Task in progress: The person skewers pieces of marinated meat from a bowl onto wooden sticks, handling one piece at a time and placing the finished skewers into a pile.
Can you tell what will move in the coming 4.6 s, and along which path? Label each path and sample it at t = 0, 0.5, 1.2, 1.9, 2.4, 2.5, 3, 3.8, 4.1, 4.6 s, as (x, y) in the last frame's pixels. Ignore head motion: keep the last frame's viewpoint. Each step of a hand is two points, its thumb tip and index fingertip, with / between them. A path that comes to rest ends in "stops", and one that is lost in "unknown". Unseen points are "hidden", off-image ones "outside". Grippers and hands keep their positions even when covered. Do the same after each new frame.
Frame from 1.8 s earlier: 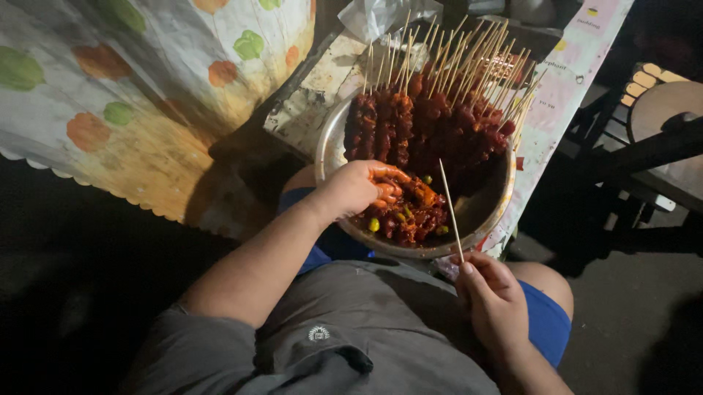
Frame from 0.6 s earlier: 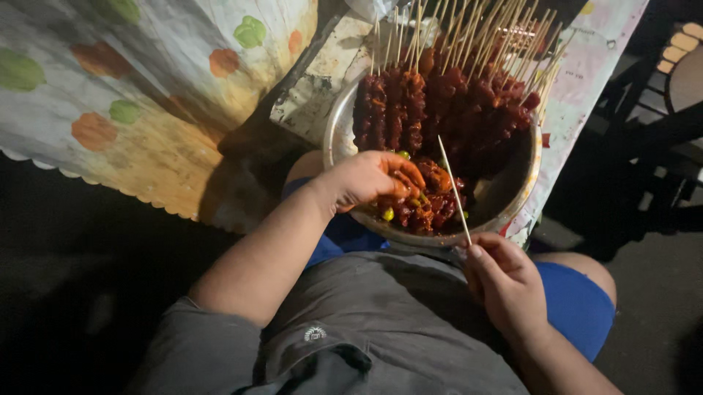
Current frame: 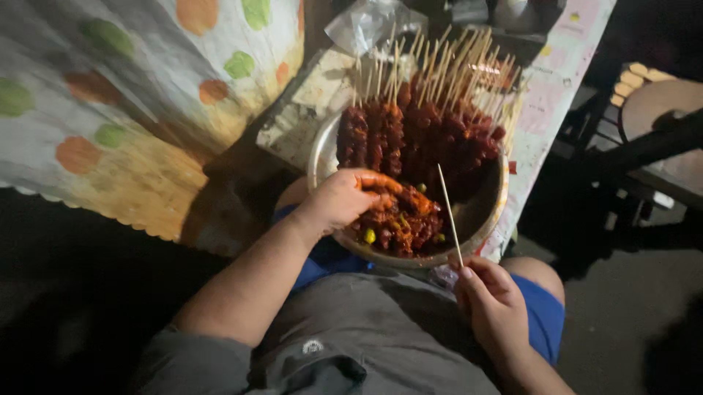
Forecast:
wooden skewer: (450, 216) (445, 216) (449, 217) (448, 216) (444, 220) (439, 224) (435, 224) (434, 227) (438, 225) (442, 223)
red marinated meat piece: hidden hidden (384, 225) (394, 166) (396, 165) (397, 163) (403, 175) (404, 194) (409, 194) (408, 183)
left hand: (386, 195)/(398, 186) (382, 193)/(382, 183) (384, 212)/(400, 209) (397, 177)/(406, 170) (398, 164)/(409, 163) (398, 164)/(409, 158) (398, 162)/(418, 167) (403, 189)/(425, 183) (410, 182)/(437, 200) (404, 169)/(417, 170)

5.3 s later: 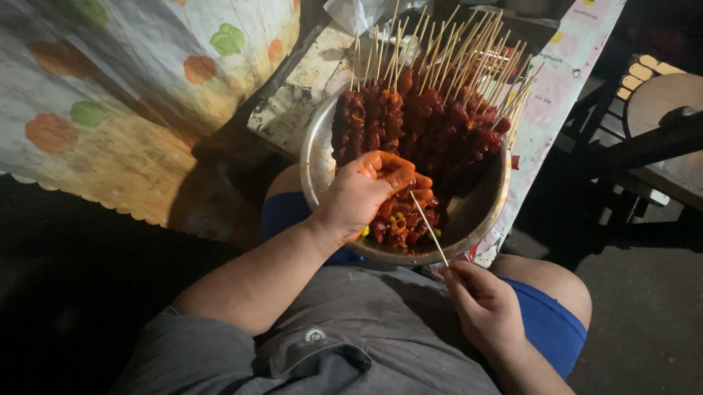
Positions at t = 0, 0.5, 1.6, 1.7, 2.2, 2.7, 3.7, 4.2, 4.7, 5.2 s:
wooden skewer: (428, 225) (428, 230) (434, 228) (434, 229) (430, 225) (458, 209) (451, 216) (448, 215) (429, 223) (432, 223)
red marinated meat piece: (410, 185) (415, 201) (428, 196) (429, 197) (430, 207) (451, 199) (441, 207) (436, 203) (418, 207) (423, 207)
left hand: (406, 171)/(414, 169) (417, 186)/(422, 186) (417, 181)/(438, 188) (418, 182)/(440, 191) (429, 199)/(448, 209) (418, 203)/(428, 195) (421, 219)/(435, 209) (409, 186)/(420, 178) (400, 160)/(416, 170) (413, 177)/(427, 181)
right hand: (450, 279)/(446, 268) (449, 285)/(449, 270) (448, 278)/(446, 266) (447, 278)/(445, 266) (443, 275)/(437, 266) (467, 264)/(457, 258) (461, 270)/(455, 262) (460, 271)/(454, 262) (445, 278)/(443, 265) (446, 276)/(445, 263)

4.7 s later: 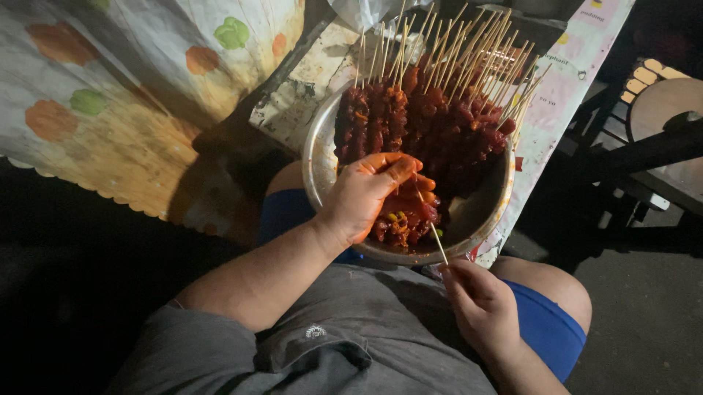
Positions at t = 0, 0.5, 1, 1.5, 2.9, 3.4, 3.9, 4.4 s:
wooden skewer: (431, 223) (434, 222) (446, 224) (435, 225) (443, 221) (436, 217) (433, 215) (450, 204)
red marinated meat piece: (421, 206) (426, 207) (441, 211) (427, 208) (441, 206) (434, 204) (431, 199) (450, 210)
left hand: (405, 159)/(420, 169) (417, 177)/(431, 181) (431, 203)/(443, 200) (407, 161)/(423, 154) (428, 185)/(448, 177) (429, 178)/(447, 185) (428, 178)/(446, 189) (436, 194)/(450, 182)

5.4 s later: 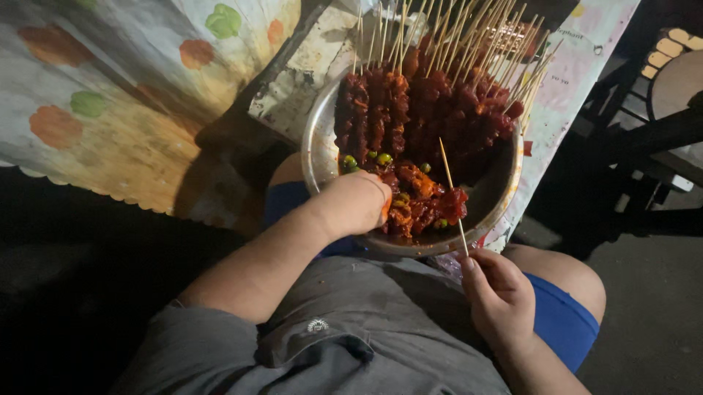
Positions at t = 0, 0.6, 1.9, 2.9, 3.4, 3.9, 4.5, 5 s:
wooden skewer: (454, 197) (452, 199) (451, 201) (445, 202) (436, 209) (433, 211) (434, 214) (447, 208)
red marinated meat piece: (453, 204) (451, 205) (450, 206) (444, 209) (437, 218) (434, 220) (435, 221) (445, 216)
red marinated meat piece: hidden hidden (398, 185) (395, 159) (396, 159) (398, 163) (408, 181) (419, 165)
left hand: (382, 220)/(381, 213) (389, 199)/(395, 189) (409, 193)/(417, 184) (396, 164)/(411, 148) (395, 155)/(410, 145) (393, 149)/(404, 144) (413, 173)/(424, 169) (404, 152)/(427, 146)
right hand: (468, 265)/(463, 256) (468, 266)/(462, 257) (469, 268)/(462, 258) (467, 268)/(462, 257) (459, 275)/(456, 266) (457, 276)/(455, 266) (458, 276)/(457, 265) (467, 275)/(464, 262)

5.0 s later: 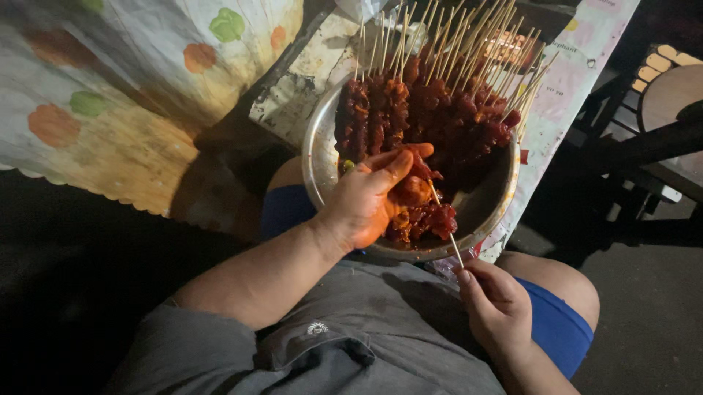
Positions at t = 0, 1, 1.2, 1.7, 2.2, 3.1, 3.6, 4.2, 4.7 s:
wooden skewer: (445, 213) (442, 217) (433, 222) (422, 230) (428, 225) (447, 208) (445, 205) (438, 206) (454, 201)
red marinated meat piece: (444, 221) (441, 225) (434, 231) (425, 238) (430, 236) (449, 220) (449, 223) (445, 228) (458, 224)
red marinated meat piece: (420, 169) (424, 172) (424, 186) (409, 203) (420, 195) (443, 193) (442, 186) (438, 201) (449, 195)
left hand: (405, 156)/(427, 151) (403, 155)/(416, 144) (408, 159)/(417, 150) (410, 187)/(414, 176) (415, 176)/(426, 162) (447, 208)/(462, 190) (452, 203)/(463, 203) (437, 181)/(453, 191) (407, 160)/(412, 149)
right hand: (465, 279)/(462, 267) (462, 281)/(456, 272) (456, 283)/(451, 274) (450, 288)/(448, 280) (454, 288)/(451, 281) (461, 275)/(455, 269) (455, 276)/(454, 268) (451, 274)/(449, 270) (468, 275)/(465, 265)

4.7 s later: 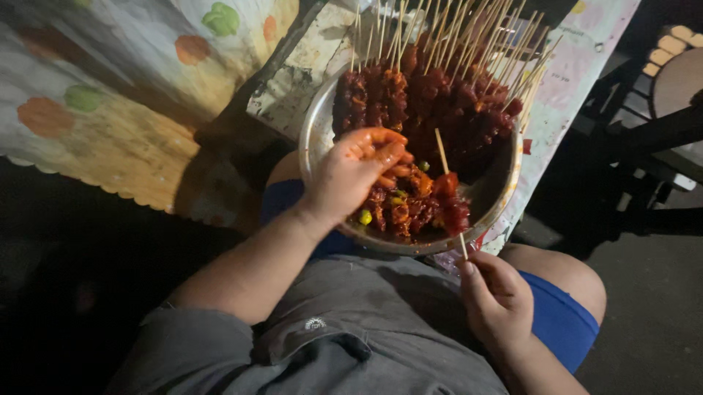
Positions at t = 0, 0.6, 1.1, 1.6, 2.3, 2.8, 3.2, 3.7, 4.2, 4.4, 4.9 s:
wooden skewer: (451, 194) (447, 195) (454, 196) (454, 196) (419, 203) (423, 206) (428, 208) (426, 208) (440, 200) stops
red marinated meat piece: (456, 217) (453, 217) (458, 217) (457, 216) (430, 225) (434, 226) (435, 230) (436, 230) (447, 223) stops
red marinated meat piece: (447, 188) (443, 188) (447, 187) (449, 187) (418, 200) (423, 201) (426, 205) (427, 209) (439, 200) stops
small red marinated meat piece: hidden hidden (386, 189) (386, 161) (387, 151) (392, 172) (407, 165) (412, 180) (432, 178) stops
left hand: (401, 153)/(406, 141) (369, 221)/(381, 220) (399, 201)/(395, 191) (394, 171)/(402, 154) (383, 130)/(398, 132) (401, 146)/(414, 147) (399, 141)/(415, 143) (416, 172)/(425, 169) (394, 152)/(394, 135) (353, 175)/(353, 173) (346, 214)/(343, 211)
right hand: (466, 269)/(463, 259) (463, 267)/(461, 258) (469, 271)/(465, 260) (470, 268)/(466, 261) (450, 274)/(447, 264) (450, 272)/(448, 261) (451, 273)/(450, 263) (454, 277)/(450, 266) (464, 272)/(459, 262) stops

